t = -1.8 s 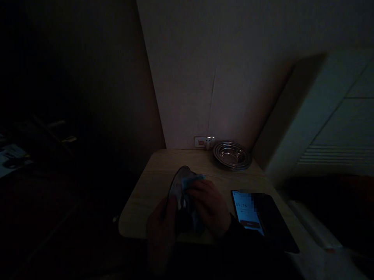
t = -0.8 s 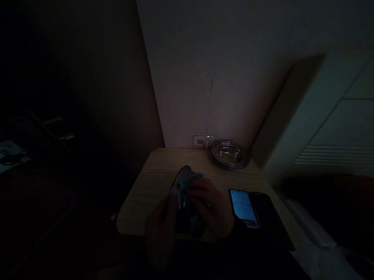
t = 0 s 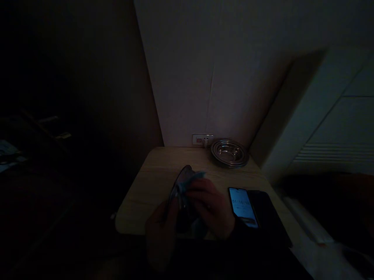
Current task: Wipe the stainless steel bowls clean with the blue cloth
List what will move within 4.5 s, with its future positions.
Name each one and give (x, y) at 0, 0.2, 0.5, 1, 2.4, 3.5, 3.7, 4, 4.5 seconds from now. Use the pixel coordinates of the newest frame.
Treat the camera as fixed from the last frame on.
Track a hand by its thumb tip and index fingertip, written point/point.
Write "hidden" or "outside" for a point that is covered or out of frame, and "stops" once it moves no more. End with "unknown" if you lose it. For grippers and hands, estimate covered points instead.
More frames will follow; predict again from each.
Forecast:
blue cloth: (191, 187) (198, 198) (200, 199) (201, 199) (200, 201) (195, 193) (195, 193) (194, 194) (200, 203)
left hand: (177, 195)/(180, 198) (175, 195)/(179, 198) (176, 196)/(180, 201) (177, 197)/(181, 199) (185, 199)/(189, 203) (181, 198)/(186, 200) (182, 199)/(186, 202) (180, 201)/(184, 205) (163, 212)/(162, 206)
right hand: (193, 186)/(186, 185) (196, 179)/(190, 177) (199, 181)/(193, 177) (201, 183)/(195, 178) (200, 186)/(195, 182) (192, 194)/(180, 192) (191, 195)/(180, 193) (191, 193)/(179, 190) (197, 177)/(190, 171)

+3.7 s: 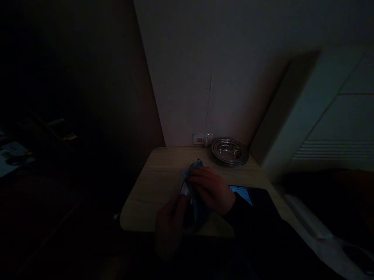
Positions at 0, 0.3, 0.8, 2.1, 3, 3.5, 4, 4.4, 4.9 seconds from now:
blue cloth: (196, 194) (195, 195) (201, 204) (196, 186) (193, 196) (197, 198) (202, 200) (201, 205) (197, 187)
left hand: (183, 200)/(188, 204) (182, 202)/(186, 207) (166, 214)/(164, 208) (182, 198)/(186, 198) (183, 199)/(188, 197) (184, 200)/(189, 200) (179, 205)/(181, 203) (173, 202)/(176, 205) (184, 200)/(188, 202)
right hand: (193, 196)/(182, 194) (192, 194)/(181, 191) (198, 179)/(191, 173) (197, 193)/(188, 190) (191, 196)/(180, 193) (195, 189)/(184, 186) (202, 177)/(195, 173) (204, 180)/(198, 175) (201, 195)/(193, 190)

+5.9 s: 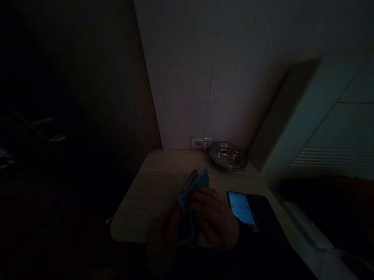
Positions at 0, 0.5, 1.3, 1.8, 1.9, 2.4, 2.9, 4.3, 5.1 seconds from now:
stainless steel bowl: (186, 205) (186, 206) (183, 205) (184, 204) (185, 202) (182, 202) (181, 211) (182, 200) (178, 197)
blue cloth: (196, 190) (196, 191) (192, 201) (195, 191) (198, 203) (191, 184) (189, 181) (207, 197) (206, 188)
left hand: (181, 204)/(187, 206) (181, 204)/(186, 206) (178, 204)/(184, 203) (178, 207)/(183, 210) (177, 207)/(182, 210) (176, 206)/(181, 209) (177, 204)/(181, 206) (166, 205)/(167, 199) (169, 200)/(172, 199)
right hand: (199, 199)/(189, 195) (200, 203)/(189, 199) (189, 200)/(178, 195) (194, 191)/(182, 187) (196, 189)/(184, 185) (189, 192)/(177, 188) (187, 201)/(174, 196) (214, 185)/(209, 179) (197, 205)/(189, 193)

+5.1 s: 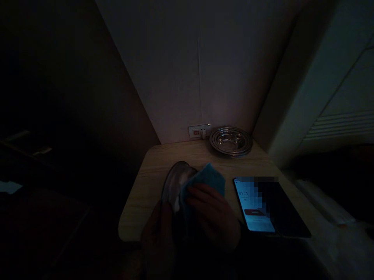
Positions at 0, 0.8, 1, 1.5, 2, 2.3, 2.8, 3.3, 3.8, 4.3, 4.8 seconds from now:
stainless steel bowl: (176, 196) (183, 198) (184, 191) (187, 196) (191, 201) (192, 199) (193, 198) (189, 202) (187, 204) (187, 202) (193, 202)
blue cloth: (203, 184) (212, 186) (203, 192) (206, 177) (200, 178) (201, 179) (201, 179) (198, 178) (196, 178) (194, 177) (197, 180)
left hand: (165, 202)/(171, 199) (174, 212)/(172, 205) (176, 212)/(174, 206) (178, 208)/(178, 201) (186, 209)/(184, 203) (185, 205)/(185, 200) (183, 204)/(186, 200) (181, 205)/(184, 199) (183, 204)/(185, 199) (179, 202)/(182, 197) (184, 201)/(188, 196)
right hand: (196, 204)/(184, 193) (203, 199)/(194, 186) (195, 220)/(184, 207) (204, 201)/(194, 189) (203, 199)/(193, 192) (205, 195)/(193, 189) (204, 198)/(192, 189) (194, 197)/(183, 189) (197, 194)/(184, 186) (197, 192)/(184, 186) (204, 201)/(192, 197)

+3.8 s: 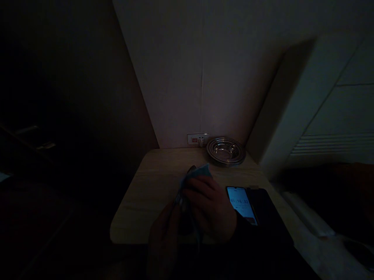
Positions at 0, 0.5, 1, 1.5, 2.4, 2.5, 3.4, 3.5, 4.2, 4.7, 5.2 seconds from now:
stainless steel bowl: (183, 204) (183, 202) (189, 202) (190, 203) (182, 201) (181, 200) (184, 199) (188, 200) (189, 203) stops
blue cloth: (195, 179) (193, 179) (195, 181) (197, 181) (197, 195) (198, 195) (195, 189) (199, 196) (198, 191) (199, 193) (202, 197)
left hand: (180, 203)/(182, 200) (177, 201)/(179, 198) (181, 200)/(185, 196) (182, 200)/(185, 198) (169, 212)/(172, 209) (167, 213)/(170, 210) (180, 207)/(181, 202) (182, 208)/(183, 203) (186, 208)/(188, 202) stops
right hand: (194, 194)/(183, 186) (194, 192)/(183, 186) (201, 200)/(190, 196) (203, 196)/(192, 191) (197, 183)/(190, 177) (197, 182)/(191, 177) (197, 195)/(191, 190) (198, 187)/(192, 184) (199, 189)/(197, 189) (200, 191)/(198, 192) (201, 190)/(199, 192)

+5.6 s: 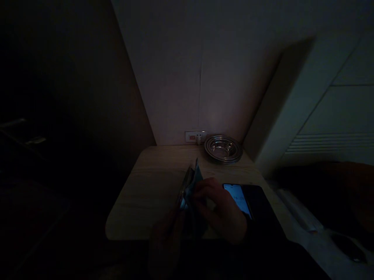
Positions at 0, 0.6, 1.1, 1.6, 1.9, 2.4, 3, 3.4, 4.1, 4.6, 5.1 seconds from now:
stainless steel bowl: (186, 200) (190, 197) (187, 199) (182, 198) (180, 198) (177, 199) (177, 200) (177, 200) (178, 203) stops
blue cloth: (196, 189) (197, 183) (195, 186) (193, 198) (190, 196) (194, 200) (190, 188) (182, 193) (183, 184) (192, 201) (196, 203)
left hand: (184, 207)/(188, 202) (182, 206)/(185, 199) (183, 204)/(186, 198) (179, 205)/(183, 200) (176, 206)/(181, 201) (158, 213)/(159, 207) (166, 202)/(172, 202) (171, 204)/(178, 199) (173, 206)/(179, 201) (169, 212)/(172, 209) (165, 215)/(167, 208)
right hand: (198, 189)/(195, 190) (195, 190)/(192, 192) (192, 190)/(189, 191) (187, 184)/(185, 186) (184, 179)/(182, 180) (195, 176)/(193, 174) (187, 192)/(182, 193) (180, 189)/(176, 192) (176, 189)/(174, 193) (189, 172)/(187, 173) (198, 181)/(196, 181)

